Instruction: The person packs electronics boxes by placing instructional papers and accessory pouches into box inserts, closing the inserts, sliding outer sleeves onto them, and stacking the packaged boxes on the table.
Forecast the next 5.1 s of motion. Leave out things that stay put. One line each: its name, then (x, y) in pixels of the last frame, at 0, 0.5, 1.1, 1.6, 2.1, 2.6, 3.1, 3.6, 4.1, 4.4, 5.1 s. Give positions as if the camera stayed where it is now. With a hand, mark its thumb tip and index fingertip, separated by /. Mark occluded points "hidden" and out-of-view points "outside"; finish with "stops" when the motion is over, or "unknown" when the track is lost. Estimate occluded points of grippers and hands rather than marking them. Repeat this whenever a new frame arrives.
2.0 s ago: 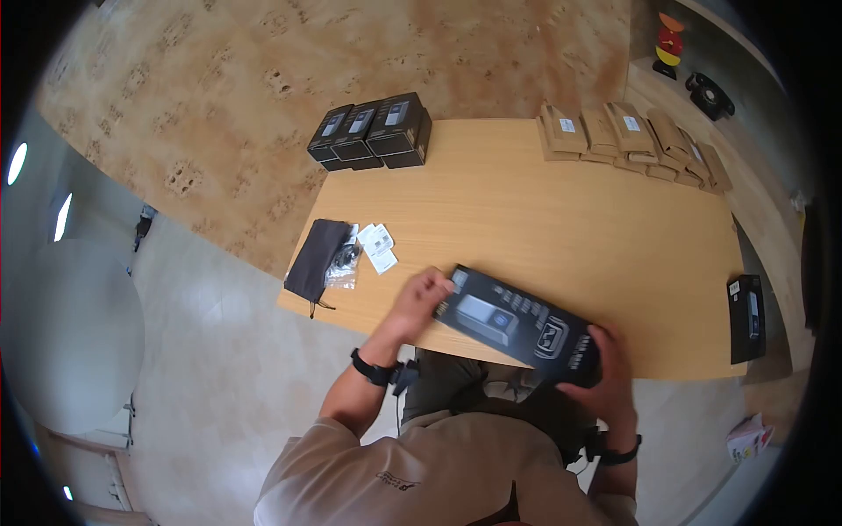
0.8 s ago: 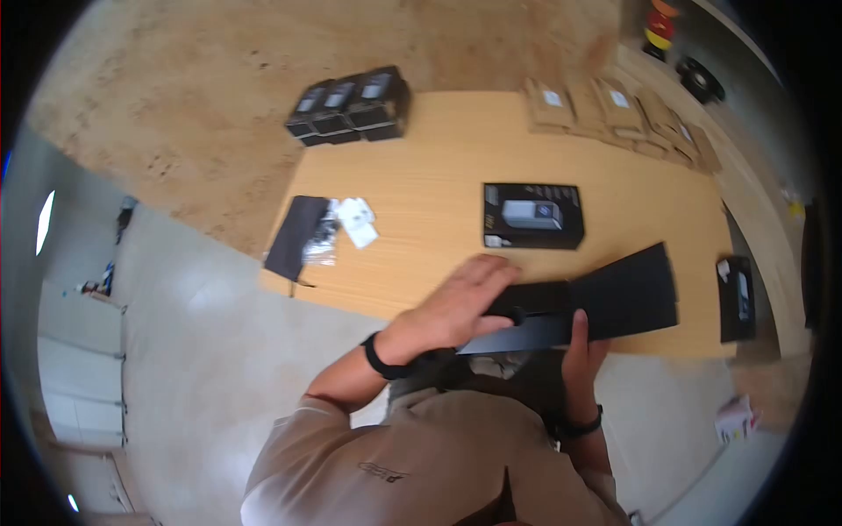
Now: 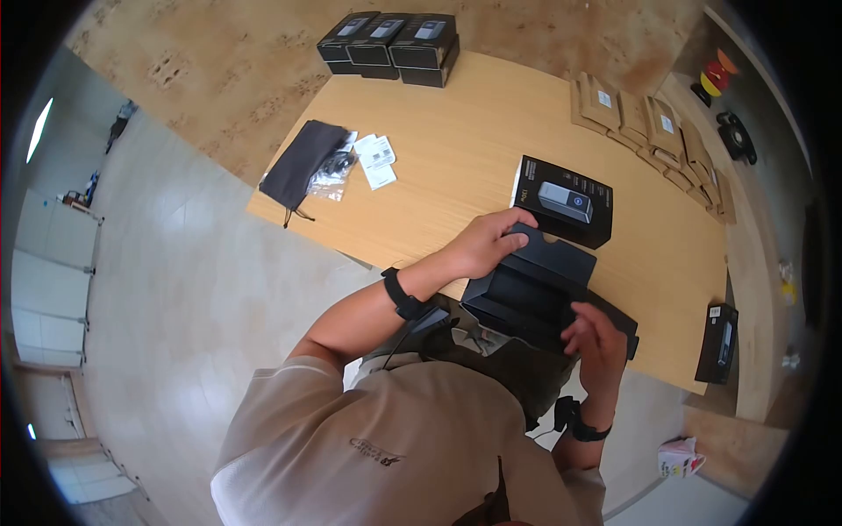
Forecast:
black inner box with flap lid: (529, 289) (522, 312) (524, 298) (524, 299) (527, 299) (531, 298) (527, 295) (523, 291) (535, 283) (540, 282) (584, 275)
white instruction papers: (376, 159) (376, 159) (424, 243) (396, 214) (560, 300) (564, 303) (555, 302) (568, 286) stops
clear plastic bag with black cable: (334, 168) (334, 168) (334, 168) (334, 168) (334, 168) (334, 168) (334, 168) (334, 168) (342, 169) (348, 169) (364, 180)
left hand: (522, 240)/(531, 227) (463, 184)/(451, 162) (408, 289)/(408, 267) (371, 221)/(368, 214) (507, 292)/(528, 283) (497, 290)/(514, 286) (486, 286)/(492, 286) (503, 272)/(522, 250) (381, 174)/(379, 153) (338, 189)/(326, 173) (299, 178)/(282, 163)
right hand: (576, 326)/(570, 310) (522, 360)/(565, 290) (525, 350)/(572, 285) (528, 349)/(574, 286) (528, 337)/(577, 274) (528, 338)/(574, 278) (526, 337)/(569, 277) (529, 335)/(572, 277) (540, 331)/(582, 270) (546, 327)/(588, 266) (606, 321)/(632, 289)

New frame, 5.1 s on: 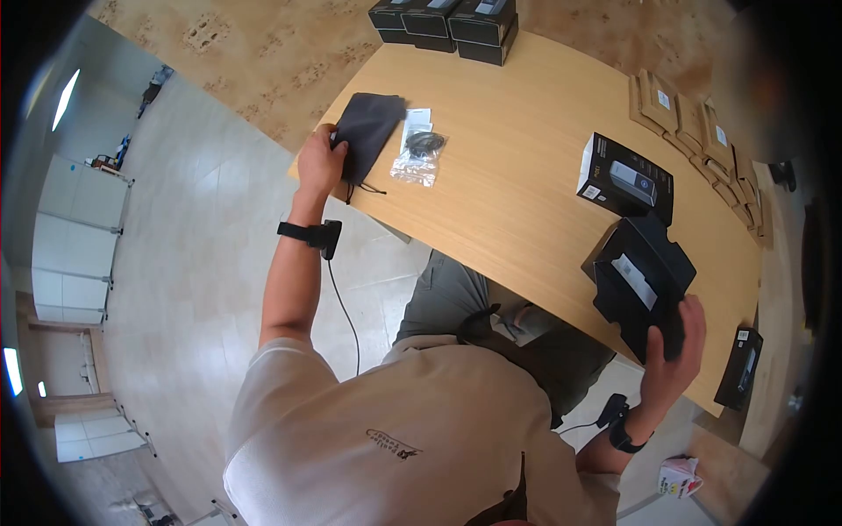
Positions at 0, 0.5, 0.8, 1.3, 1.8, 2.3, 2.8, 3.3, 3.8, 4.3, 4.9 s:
dark gray drawstring pouch: (366, 133) (488, 200) (513, 222) (528, 221) (532, 234) (543, 231) (526, 236) (521, 246) (546, 250) (563, 250) (569, 224)
clear plastic bag with black cable: (420, 154) (420, 154) (423, 155) (413, 153) (413, 153) (425, 157) (423, 139) (517, 194) (546, 208) (572, 217) hidden
left hand: (346, 144)/(328, 128) (459, 177)/(458, 172) (415, 169)/(419, 149) (491, 205)/(499, 185) (512, 223)/(516, 205) (419, 173)/(430, 146) (404, 118)/(413, 122) (508, 150)/(514, 163) (528, 186)/(540, 175) (532, 240)/(546, 206) (548, 247)/(565, 201)
right hand: (652, 329)/(681, 301) (491, 259)/(492, 226) (532, 246)/(533, 226) (538, 220)/(546, 198) (544, 229)/(541, 196) (564, 239)/(571, 225) (547, 244)/(551, 228) (538, 252)/(545, 231) (552, 233)/(561, 218) (574, 243)/(584, 228) (598, 239)/(621, 208)

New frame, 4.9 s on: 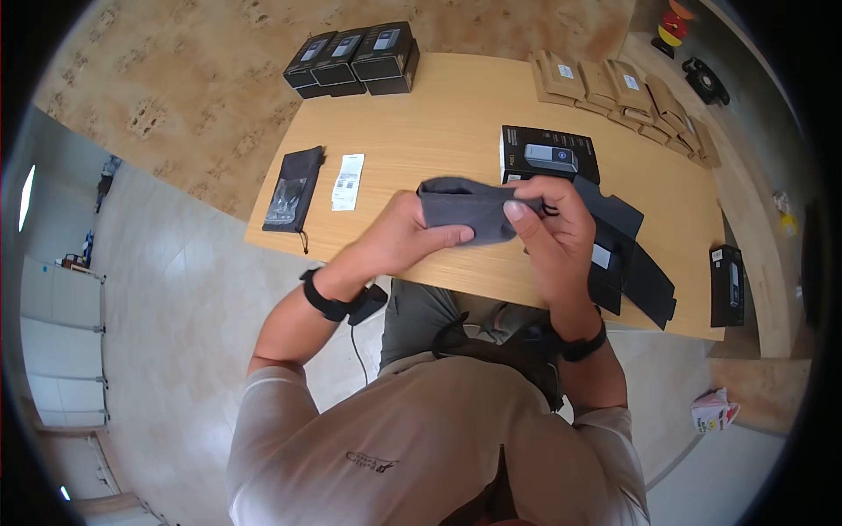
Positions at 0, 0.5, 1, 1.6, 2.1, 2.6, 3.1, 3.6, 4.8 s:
black inner box with flap lid: (604, 250) (604, 250) (604, 250) (604, 250) (604, 250) (604, 250) (604, 250) (588, 245) (586, 248)
dark gray drawstring pouch: (476, 212) (498, 260) (501, 262) (604, 246) (597, 242) (590, 247) stops
left hand: (468, 238)/(473, 194) (474, 253)/(492, 223) (484, 273)/(490, 249) (581, 248)/(602, 218) (580, 244)/(590, 226) (560, 237)/(569, 239) (563, 236)/(570, 237) (547, 219)/(557, 187) (557, 202)/(560, 197)
right hand: (503, 214)/(516, 180) (497, 246)/(493, 229) (525, 293)/(510, 259) (619, 261)/(620, 244) (604, 262)/(609, 251) (603, 267)/(608, 262) (614, 271)/(611, 262) (620, 253)/(642, 215) (623, 258)/(640, 231)

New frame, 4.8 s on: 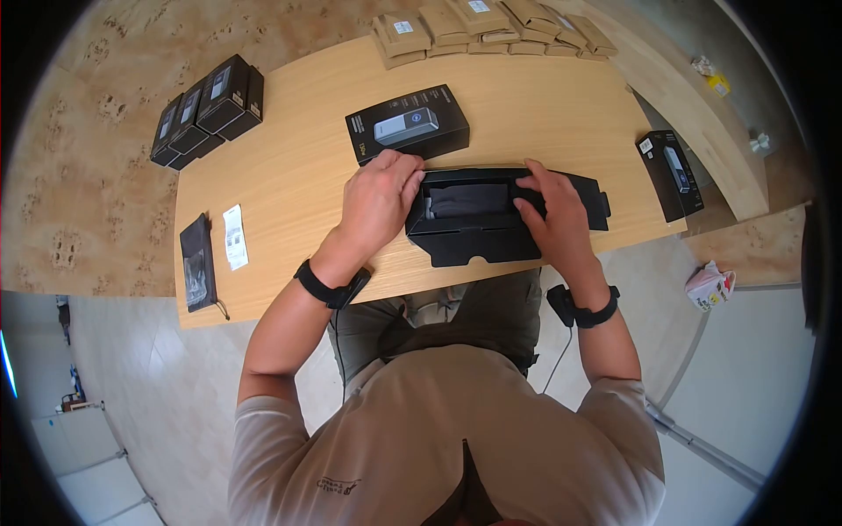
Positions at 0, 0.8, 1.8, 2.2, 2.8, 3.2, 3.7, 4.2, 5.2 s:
black printed box sleeve: (407, 126) (407, 126) (407, 126) (407, 126) (407, 126) (407, 126) (407, 126) (403, 133) (430, 159)
black inner box with flap lid: (471, 208) (471, 202) (466, 195) (464, 197) (467, 199) (467, 200) (426, 209) (287, 191) (336, 190)
left hand: (418, 175)/(419, 167) (420, 230)/(423, 191) (419, 214)/(408, 166) (395, 210)/(393, 169) (403, 202)/(400, 186) (405, 200)/(399, 180) (382, 253)/(388, 194) (276, 245)/(255, 202) (315, 238)/(303, 188)
right hand: (521, 200)/(529, 162) (538, 230)/(524, 186) (506, 227)/(510, 192) (502, 230)/(503, 198) (501, 234)/(500, 200) (499, 234)/(497, 201) (482, 194)/(476, 147) (444, 158)/(411, 103) (465, 187)/(445, 126)

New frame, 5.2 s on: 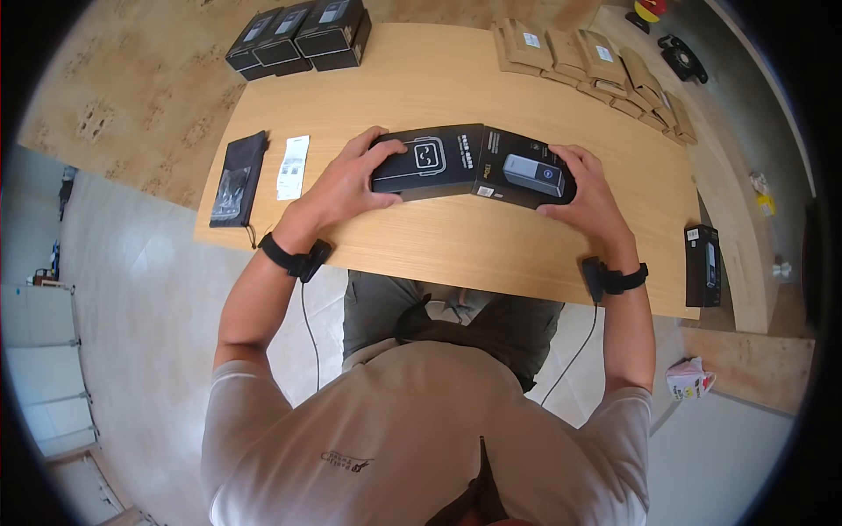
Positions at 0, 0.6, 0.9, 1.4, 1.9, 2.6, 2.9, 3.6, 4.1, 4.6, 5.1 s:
black printed box sleeve: (526, 172) (481, 195) (483, 189) (486, 184) (418, 51) (383, 38) stops
black printed box sleeve: (704, 266) (704, 266) (704, 266) (704, 266) (704, 266) (704, 266) (704, 266) (698, 261) (474, 215) (468, 220) (462, 153)
black inner box with flap lid: hidden hidden hidden hidden hidden hidden hidden hidden hidden (542, 251) (516, 259)
left hand: (393, 201)/(402, 146) (439, 213)/(450, 159) (441, 235)/(451, 175) (451, 241)/(467, 186) (425, 89)/(410, 63) (375, 113)/(373, 102) (240, 177)/(231, 164) (232, 182)/(217, 157) (454, 198)/(434, 188) (428, 186)/(419, 193) (412, 128)/(412, 129)
right hand: (548, 210)/(553, 150) (500, 237)/(502, 166) (511, 224)/(525, 165) (525, 216)/(539, 170) (548, 244)/(562, 215) (550, 243)/(557, 223) (547, 243)/(554, 222) (695, 270)/(723, 267) (482, 264)/(510, 211) (516, 286)/(543, 217) (536, 307)/(562, 235)

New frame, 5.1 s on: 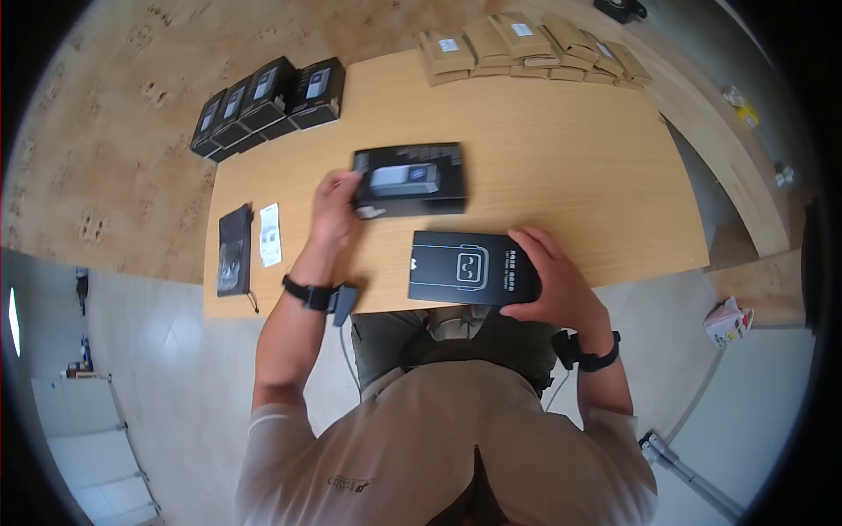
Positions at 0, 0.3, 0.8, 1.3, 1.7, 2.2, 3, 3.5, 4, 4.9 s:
black printed box sleeve: (409, 180) (493, 171) stops
black inner box with flap lid: (474, 268) (468, 268) (432, 253) (441, 271) (426, 257) (430, 260) (427, 258) (429, 258) (442, 258) (445, 255)
white instruction papers: (270, 234) (270, 234) (270, 234) (270, 234) (270, 234) (270, 234) (284, 228) (291, 290) (433, 232) (453, 266)
left hand: (354, 174)/(355, 174) (425, 304)/(438, 222) (407, 289)/(404, 206) (424, 272)/(423, 238) (412, 213)/(419, 207) (415, 226)/(408, 191) (311, 261)/(287, 238) (273, 299)/(273, 294) (397, 243)/(399, 235) (422, 269)/(435, 258)
right hand: (508, 309)/(514, 231) (500, 309)/(509, 235) (464, 289)/(474, 222) (539, 277)/(527, 278) (463, 282)/(463, 261) (455, 303)/(454, 244) (455, 297)/(460, 230) (459, 298)/(461, 233) (458, 297)/(470, 224) (459, 296)/(471, 226)

